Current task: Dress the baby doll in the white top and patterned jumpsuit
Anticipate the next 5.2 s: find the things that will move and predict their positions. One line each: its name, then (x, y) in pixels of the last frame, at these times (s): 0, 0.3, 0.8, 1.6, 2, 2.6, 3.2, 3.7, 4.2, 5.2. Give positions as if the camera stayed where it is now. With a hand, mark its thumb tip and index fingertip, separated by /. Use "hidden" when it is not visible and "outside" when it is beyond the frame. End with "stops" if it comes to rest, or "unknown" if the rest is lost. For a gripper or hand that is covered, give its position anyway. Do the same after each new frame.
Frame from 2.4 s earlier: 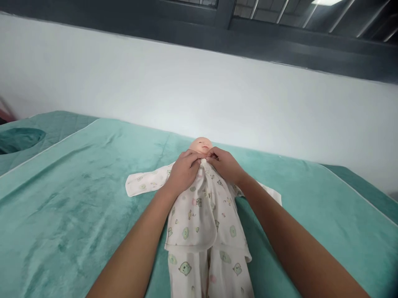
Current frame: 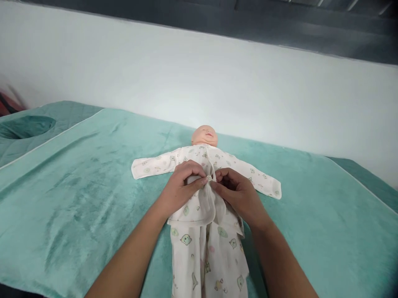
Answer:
white printed baby top: (205, 178) (206, 179) (205, 179) (206, 178) (206, 178) (206, 178) (210, 184) (205, 188) (204, 180) (211, 188)
left hand: (206, 178)/(205, 181) (206, 178)/(205, 180) (208, 178)/(205, 177) (202, 182)/(204, 177) (201, 183)/(203, 179) (203, 176)/(209, 178) (201, 227)/(208, 210) (160, 205)/(166, 203) (141, 168)/(141, 155) (169, 230)/(176, 210)
right hand: (213, 181)/(216, 183) (212, 184)/(212, 180) (208, 188)/(207, 181) (209, 190)/(206, 174) (210, 182)/(211, 182) (213, 178)/(214, 180) (229, 219)/(219, 214) (233, 242)/(227, 244) (274, 186)/(274, 179) (238, 242)/(241, 240)

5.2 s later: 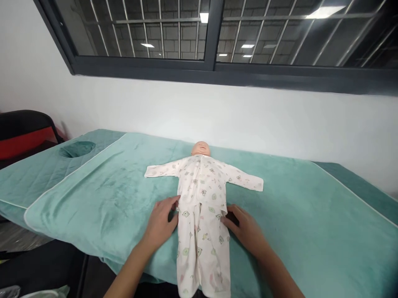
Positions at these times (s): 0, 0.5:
left hand: (176, 211)/(181, 198) (171, 211)/(174, 210)
right hand: (222, 218)/(226, 218) (231, 220)/(234, 227)

